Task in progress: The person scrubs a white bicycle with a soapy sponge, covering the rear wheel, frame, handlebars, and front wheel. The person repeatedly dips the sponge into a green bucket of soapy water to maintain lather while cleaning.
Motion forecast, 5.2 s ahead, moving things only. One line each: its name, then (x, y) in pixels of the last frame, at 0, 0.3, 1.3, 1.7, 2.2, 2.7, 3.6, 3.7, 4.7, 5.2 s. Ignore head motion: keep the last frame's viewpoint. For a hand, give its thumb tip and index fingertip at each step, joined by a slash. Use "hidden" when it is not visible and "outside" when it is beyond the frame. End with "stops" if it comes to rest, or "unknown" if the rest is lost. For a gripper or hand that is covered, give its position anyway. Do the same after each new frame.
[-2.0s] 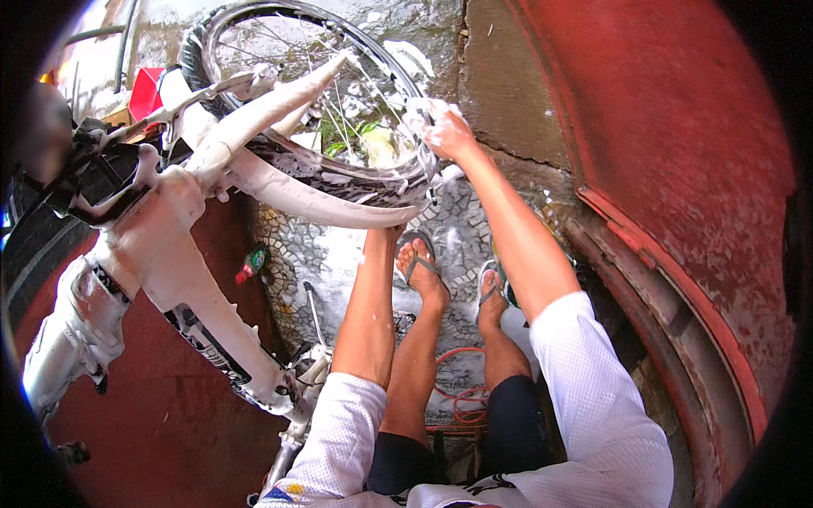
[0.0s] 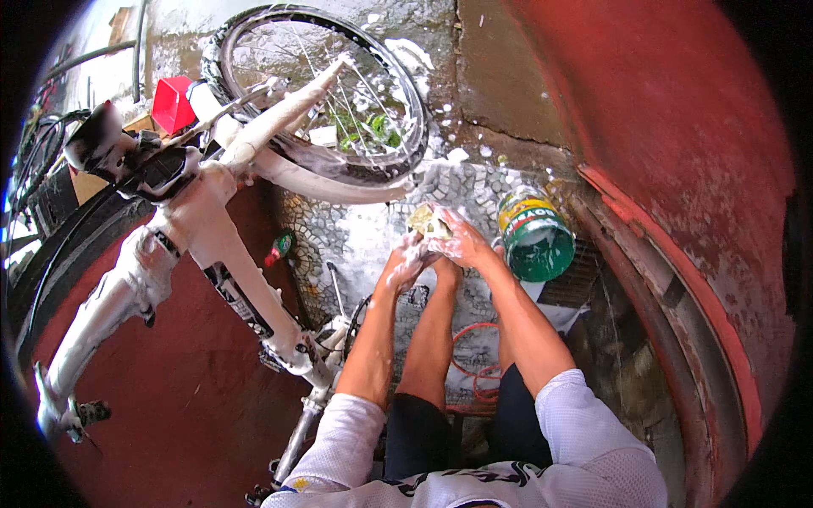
white folding bicycle: (229, 273) (229, 273) (252, 259) (240, 268) (248, 258) (253, 267) (266, 260) (261, 272) (255, 282) (252, 264)
yellow soapy sponge: (427, 222) (536, 249) hidden hidden hidden (262, 194) (266, 149) (259, 179) (530, 253) (477, 169)
left hand: (428, 246)/(430, 232) (307, 296)/(304, 277) (257, 231)/(247, 227) (256, 236)/(245, 232) (256, 235)/(244, 227) (255, 233)/(240, 221) (272, 230)/(258, 217) (261, 236)/(253, 234) (250, 239)/(243, 234) (247, 239)/(236, 234)
right hand: (431, 239)/(435, 205) (529, 267)/(544, 248) (338, 191)/(346, 172) (289, 170)/(295, 159) (294, 154)/(300, 147) (267, 196)/(261, 169) (290, 155)/(304, 144) (265, 191)/(271, 175) (531, 261)/(535, 254) (532, 237)/(534, 230)

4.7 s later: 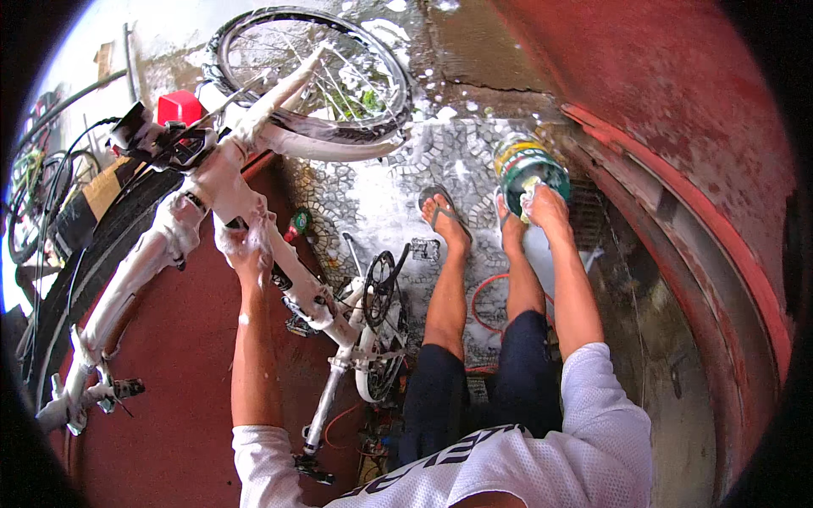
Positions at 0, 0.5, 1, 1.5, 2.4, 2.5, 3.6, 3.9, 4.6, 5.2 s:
white folding bicycle: (269, 248) (264, 228) (271, 224) (265, 233) stops
yellow soapy sponge: (530, 193) (459, 117) (354, 36) (319, 76) hidden hidden (295, 99) (297, 96) (527, 187) (514, 138)
right hand: (531, 200)/(535, 194) (532, 180)/(534, 174) (342, 48)/(355, 37) (334, 92)/(340, 71) (290, 119)/(299, 102) (291, 115)/(301, 98) (297, 115)/(312, 91) (303, 116)/(319, 89) (527, 192)/(530, 188) (513, 140)/(521, 117)

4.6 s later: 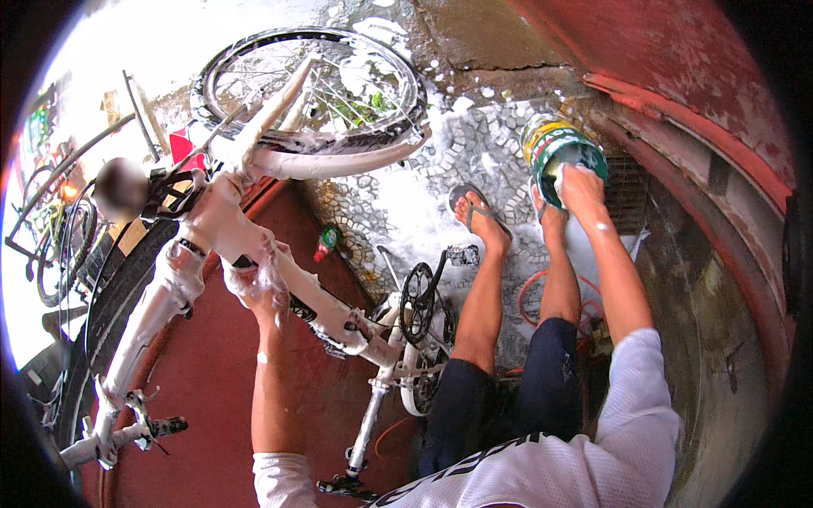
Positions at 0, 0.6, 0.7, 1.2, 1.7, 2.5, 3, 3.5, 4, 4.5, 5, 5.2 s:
white folding bicycle: (280, 269) (280, 267) (279, 267) (280, 269) (281, 269) (283, 267) (302, 272) (315, 304) (285, 221) (321, 296) (312, 274) (311, 272)
yellow soapy sponge: (563, 175) (539, 123) (428, 55) (311, 52) (341, 54) (314, 67) (230, 192) (158, 273) (116, 345) (161, 279) (179, 200) (274, 141)
left hand: (269, 238)/(260, 237) (275, 240)/(262, 236) (275, 241)/(260, 236) (280, 243)/(267, 238) (286, 242)/(269, 236) (285, 237)/(271, 231) (288, 230)/(276, 224) (291, 231)/(268, 218) (287, 224)/(275, 212) (296, 221)/(283, 211) (294, 215)/(291, 216) (295, 221)/(289, 228)
right hand: (564, 180)/(566, 175) (539, 125)/(543, 97) (442, 70)/(429, 46) (310, 56)/(312, 52) (357, 54)/(359, 48) (322, 76)/(324, 51) (237, 215)/(226, 200) (170, 291)/(163, 275) (140, 355)/(126, 343) (170, 292)/(162, 269) (209, 201)/(187, 195) (259, 164)/(242, 150)

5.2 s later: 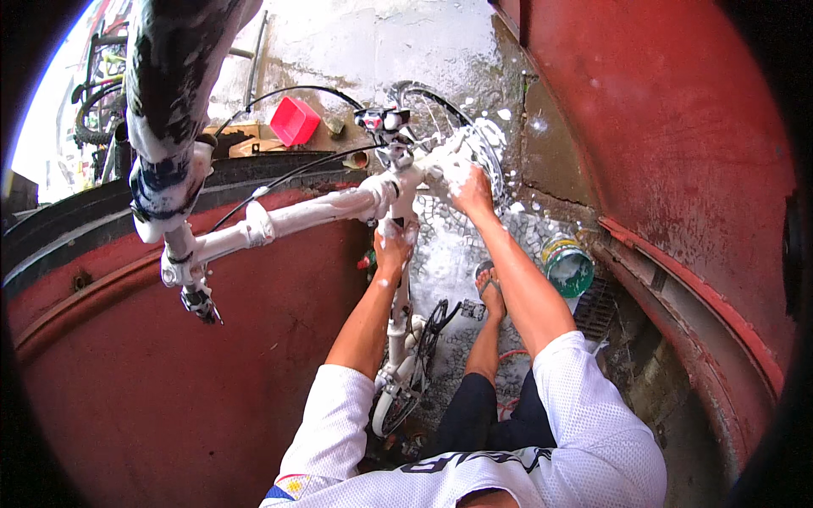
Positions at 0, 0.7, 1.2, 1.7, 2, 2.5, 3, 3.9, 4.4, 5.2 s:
white folding bicycle: (400, 260) (403, 258) (396, 249) (400, 244) (402, 219) (326, 353) (334, 367) (352, 387) (352, 437) (380, 370)
yellow soapy sponge: (447, 171) (413, 160) (574, 271) (582, 274) (588, 277) (652, 294) (758, 183) (291, 244) (323, 196) (372, 133)
left hand: (413, 222)/(400, 226) (416, 218)/(406, 214) (398, 219)/(390, 213) (401, 214)/(393, 204) (431, 232)/(405, 224) outside (602, 427)/(607, 412) (596, 439)/(621, 404) (548, 501)/(570, 488) (280, 156)/(275, 124)
right hand: (431, 177)/(423, 162) (435, 186)/(434, 176) (577, 282)/(579, 278) (569, 264)/(575, 258) (591, 282)/(594, 267) (660, 322)/(667, 276) unknown

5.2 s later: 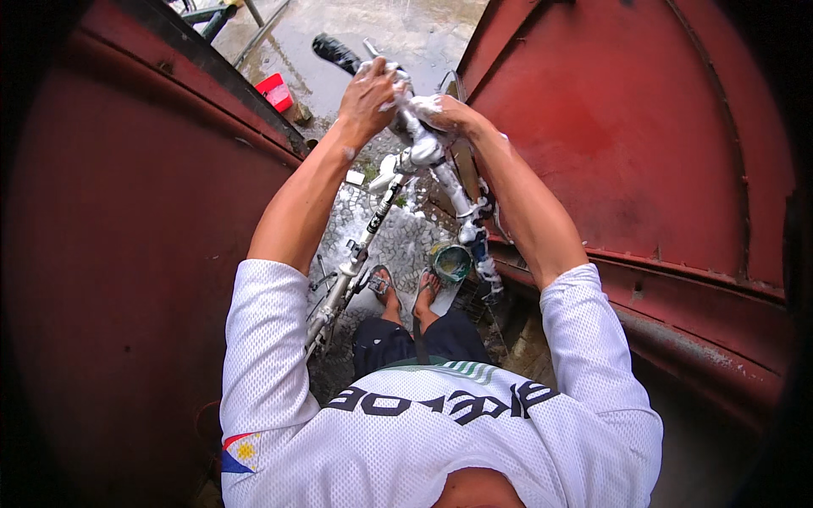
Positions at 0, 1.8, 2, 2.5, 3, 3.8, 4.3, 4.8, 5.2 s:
white folding bicycle: (375, 226) (385, 233) (379, 228) (383, 234) (379, 221) (373, 222) (350, 213) stops
yellow soapy sponge: (426, 109) (384, 99) (411, 77) (406, 73) (413, 95) (555, 133) (489, 213) (447, 143) (450, 125)
left hand: (397, 96)/(400, 85) (336, 111)/(344, 88) (320, 110)/(326, 86) (334, 119)/(339, 91) (313, 114)/(321, 91) (296, 103)/(299, 82) (392, 129)/(400, 114) (384, 127)/(393, 102) (383, 123)/(392, 102)
right hand: (410, 113)/(415, 119) (397, 104)/(384, 92) (415, 91)/(398, 80) (391, 88)/(392, 73) (398, 98)/(387, 89) (551, 145)/(546, 122) (488, 219)/(488, 204) (453, 160)/(442, 139) (450, 134)/(441, 124)

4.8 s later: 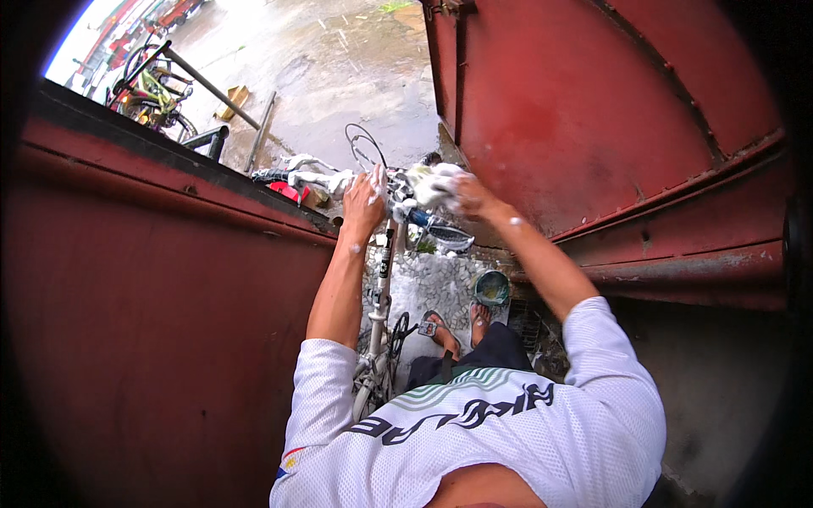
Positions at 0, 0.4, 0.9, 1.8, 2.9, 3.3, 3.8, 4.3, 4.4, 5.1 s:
white folding bicycle: (382, 273) (381, 273) (373, 273) (376, 302) stops
yellow soapy sponge: (434, 187) (431, 170) (455, 155) (533, 226) (571, 376) (537, 374) (508, 324) (508, 324) (508, 324) hidden
orange hose: hidden hidden hidden hidden (515, 400) (515, 400) (515, 400) (515, 400) (513, 405) (483, 455)
left hand: (380, 193)/(379, 170) (378, 190)/(379, 170) (361, 185)/(360, 171) (336, 268)/(313, 246) (322, 421)/(313, 413) (381, 437)/(378, 428) (424, 459)/(423, 449) (460, 464)/(461, 454) (452, 469)/(454, 460) (422, 478)/(424, 469)
right hand: (443, 198)/(428, 185) (432, 179)/(423, 173) (448, 157)/(452, 152) (545, 240)/(538, 226) (573, 383)/(583, 374) (540, 381)/(551, 374) (520, 405)/(525, 398) (554, 433)/(552, 431) (552, 435)/(548, 436) (479, 442)/(479, 436)

